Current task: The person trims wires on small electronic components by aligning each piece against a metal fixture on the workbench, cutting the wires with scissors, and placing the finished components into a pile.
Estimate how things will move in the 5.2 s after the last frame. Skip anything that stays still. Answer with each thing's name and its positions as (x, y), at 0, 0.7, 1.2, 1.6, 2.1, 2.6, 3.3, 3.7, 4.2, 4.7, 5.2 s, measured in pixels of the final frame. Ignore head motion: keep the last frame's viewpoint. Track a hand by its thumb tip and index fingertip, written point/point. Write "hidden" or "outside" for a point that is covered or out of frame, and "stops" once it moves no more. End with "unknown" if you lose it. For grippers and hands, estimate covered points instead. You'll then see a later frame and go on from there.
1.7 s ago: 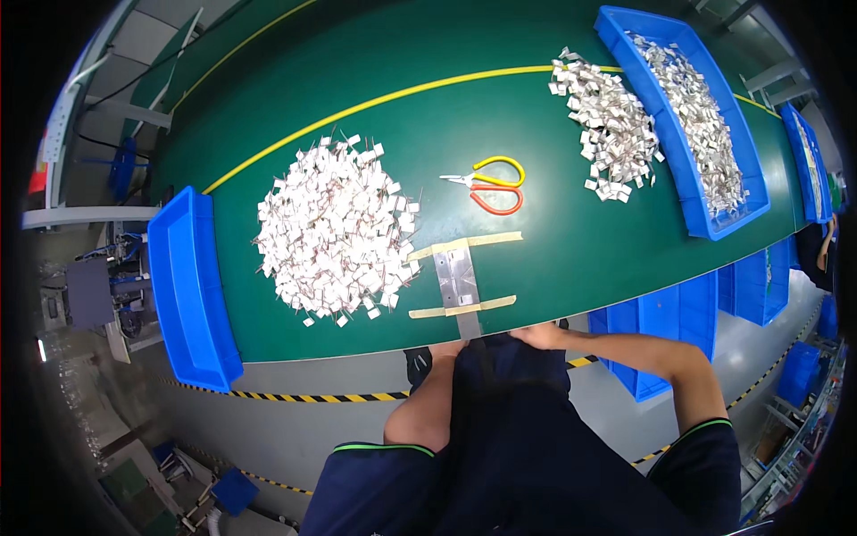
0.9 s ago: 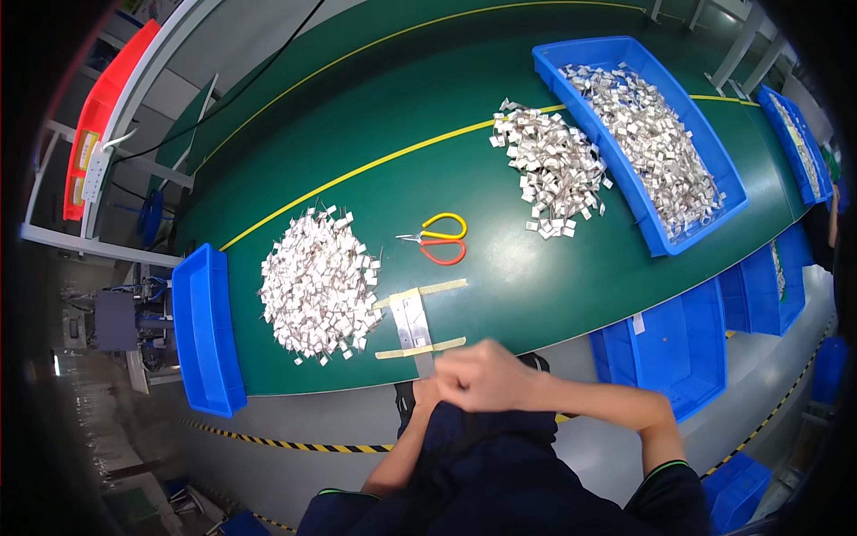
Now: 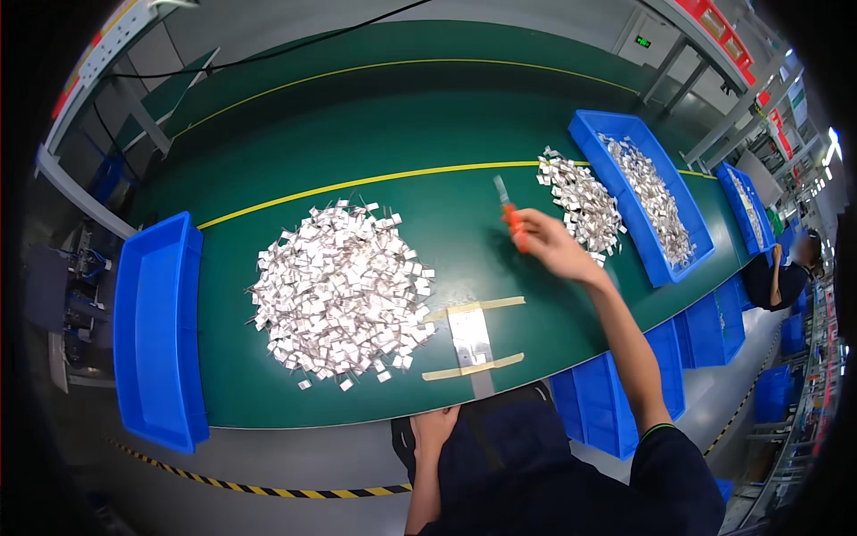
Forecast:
orange and yellow scissors: (513, 220) (581, 177) (587, 174) (607, 173) (504, 364) (514, 365) (492, 287) (492, 290) (487, 295) stops
small white wired component: hidden hidden hidden hidden (479, 419) (480, 384) (470, 320) stops
small white wired component: hidden hidden hidden hidden (502, 418) (485, 404) (492, 353) (478, 357) stops
left hand: (461, 395)/(449, 393) (469, 412)/(464, 416) (522, 425)/(498, 434) (518, 428)/(505, 435) (506, 406)/(506, 388) (476, 379)/(477, 357) (479, 355)/(471, 322) (464, 356)/(472, 333) (458, 353)/(465, 327) (466, 353)/(464, 335) (465, 361)/(469, 342)
right hand: (515, 238)/(506, 221) (566, 173)/(579, 175) (570, 173)/(580, 174) (575, 169)/(592, 180) (504, 408)/(512, 388) (487, 392)/(509, 371) (477, 317)/(488, 299) (478, 315)/(492, 301) (478, 317)/(491, 301) (473, 310)/(480, 296) (475, 315)/(480, 302)

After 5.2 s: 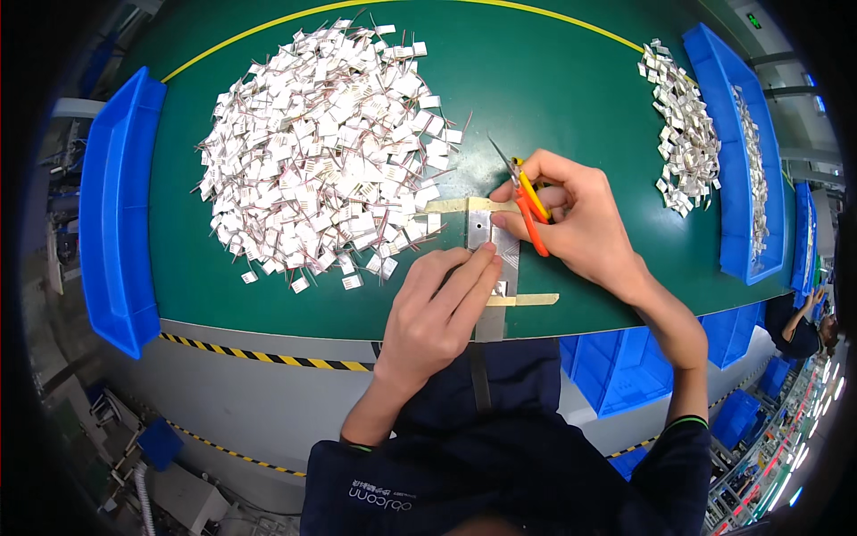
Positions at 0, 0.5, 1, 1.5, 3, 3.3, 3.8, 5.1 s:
orange and yellow scissors: (525, 194) (575, 191) (559, 247) (550, 263) (549, 266) (547, 264) (541, 251) (557, 231)
small white wired component: (499, 287) (501, 287) (502, 288) (502, 287) (505, 288) (503, 287) (501, 281) (513, 258)
left hand: (476, 284)/(489, 261) (482, 292)/(491, 265) (476, 297)/(487, 265) (470, 301)/(483, 267) (475, 299)/(488, 270) (475, 293)/(488, 272) (485, 282)/(495, 276) (467, 265)/(466, 248)
right hand: (510, 219)/(523, 202) (551, 206)/(542, 179) (554, 270)/(541, 245) (543, 264)/(538, 271) (542, 267)/(541, 268) (541, 271)/(537, 261) (515, 280)/(521, 239) (524, 258)/(528, 211)

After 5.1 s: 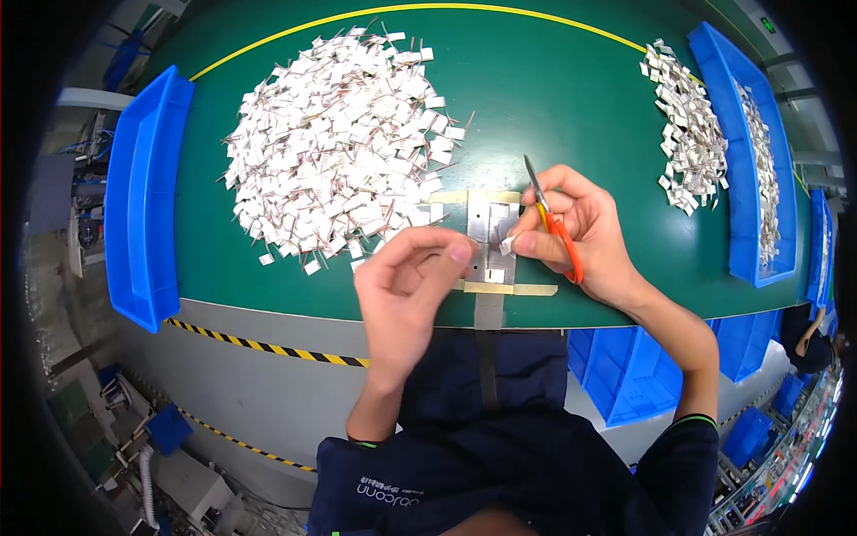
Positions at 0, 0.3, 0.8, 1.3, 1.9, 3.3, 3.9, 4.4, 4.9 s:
orange and yellow scissors: (550, 220) (553, 221) (551, 237) (540, 252) (544, 272) (541, 289) (552, 268) (563, 209) (551, 218)
small white wired component: (508, 245) (508, 238) (509, 246) (501, 263) (490, 304) (489, 311) (489, 318) (374, 258) hidden
left hand: (462, 249)/(463, 234) (496, 254)/(494, 237) (493, 247)/(492, 234) (490, 248)/(488, 239) (482, 269)/(477, 277) (486, 281)/(475, 290) (486, 289)/(477, 294) (395, 225)/(365, 213) (470, 244)/(471, 231)
right hand: (518, 245)/(522, 201) (522, 242)/(527, 201) (519, 254)/(528, 210) (510, 272)/(518, 226) (531, 302)/(524, 262) (537, 301)/(525, 285) (546, 286)/(537, 258) (546, 219)/(536, 211) (533, 229)/(530, 216)

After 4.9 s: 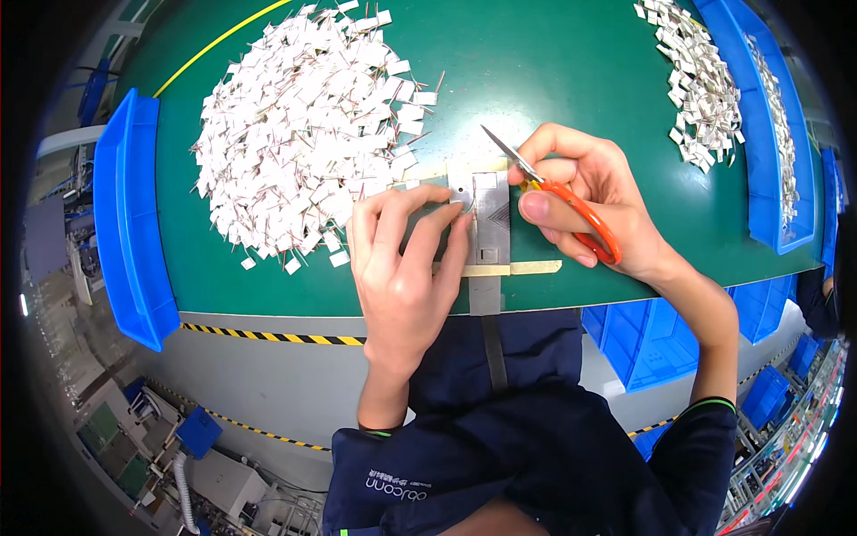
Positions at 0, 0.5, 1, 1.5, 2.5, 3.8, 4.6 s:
orange and yellow scissors: (544, 188) (534, 166) (546, 167) (540, 186) (524, 205) (552, 196) (538, 217)
small white wired component: (485, 181) (485, 182) (502, 193) (506, 226) (495, 244) (501, 219) (494, 240)
left hand: (457, 222)/(454, 209) (448, 214)/(442, 207) (453, 236)/(442, 223) (483, 240)/(477, 235) (482, 253)/(474, 237) (473, 224)/(480, 211) (476, 228)/(474, 220)
right hand: (522, 204)/(519, 187) (506, 183)/(518, 147) (515, 193)/(518, 151) (514, 218)/(511, 170) (502, 248)/(491, 192) (521, 230)/(517, 166) (508, 256)/(503, 195)

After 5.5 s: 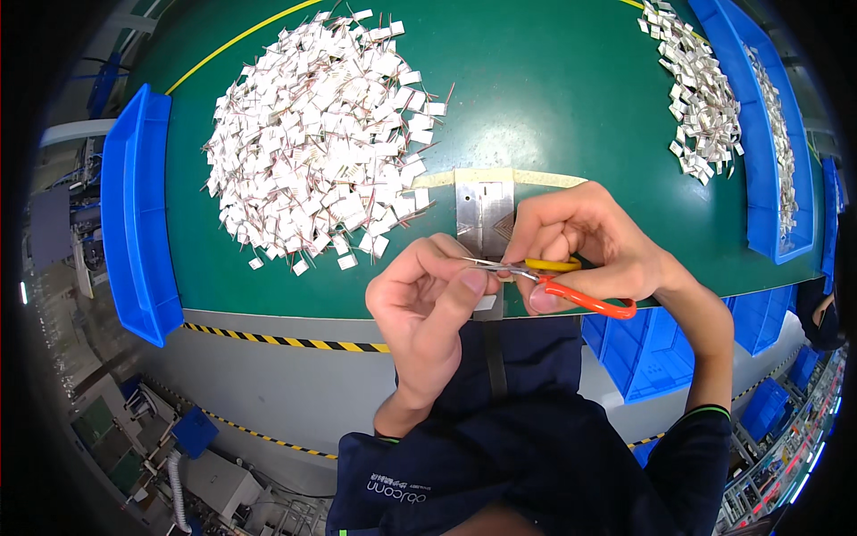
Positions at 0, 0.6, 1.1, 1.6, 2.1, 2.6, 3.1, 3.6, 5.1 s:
orange and yellow scissors: (546, 277) (545, 280) (562, 234) (576, 165) (613, 99) (707, 83) (754, 100) (538, 257) (530, 176)
small white wired component: hidden hidden hidden hidden hidden hidden (730, 53) (506, 311) (491, 227)
small white wired component: hidden hidden hidden hidden hidden hidden hidden (514, 358) (498, 268)
left hand: (475, 271)/(470, 282) (476, 275)/(465, 288) (474, 280)/(462, 291) (380, 203)/(361, 178) (428, 227)/(417, 240) (431, 235)/(418, 242) (435, 247)/(424, 252) (499, 303)/(502, 264) (489, 254)/(496, 232)
right hand: (539, 292)/(519, 272) (543, 295)/(518, 274) (557, 240)/(528, 223) (556, 164)/(539, 136) (583, 87)/(600, 60) (703, 75)/(717, 61) (738, 63)/(750, 66) (508, 302)/(497, 248) (497, 217)/(498, 185)

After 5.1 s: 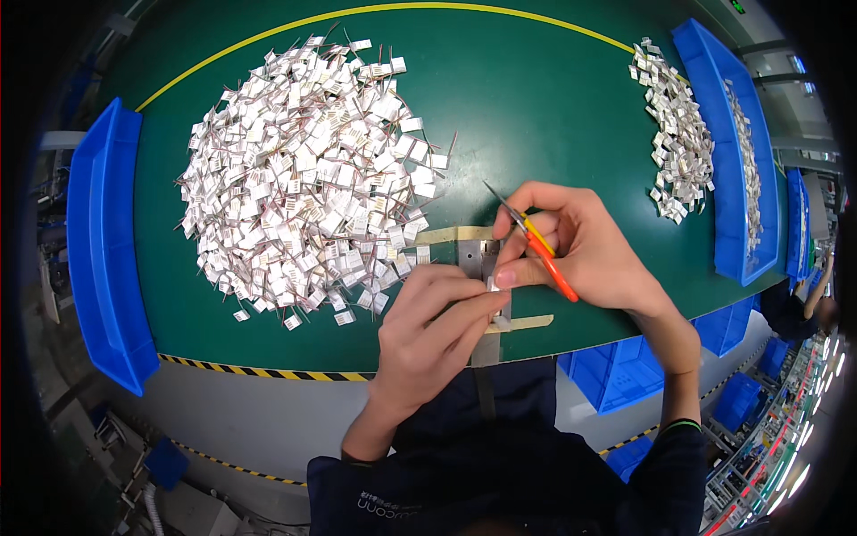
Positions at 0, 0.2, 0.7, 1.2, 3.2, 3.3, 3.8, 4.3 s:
orange and yellow scissors: (532, 234) (539, 236) (534, 224) (528, 215) (544, 291) stops
small white wired component: (493, 283) (495, 269) (485, 252) (485, 252) (492, 247) stops
left hand: (489, 307)/(500, 289) (479, 309)/(489, 290) (476, 298)/(478, 276) (475, 314)/(478, 289) (472, 322)/(478, 309) stops
right hand: (500, 275)/(500, 241) (506, 267)/(513, 227) (501, 243)/(515, 206) (494, 248)/(505, 206) (539, 294)/(527, 289) (538, 290)/(526, 287) (536, 292)/(535, 291) (528, 294)/(531, 294)

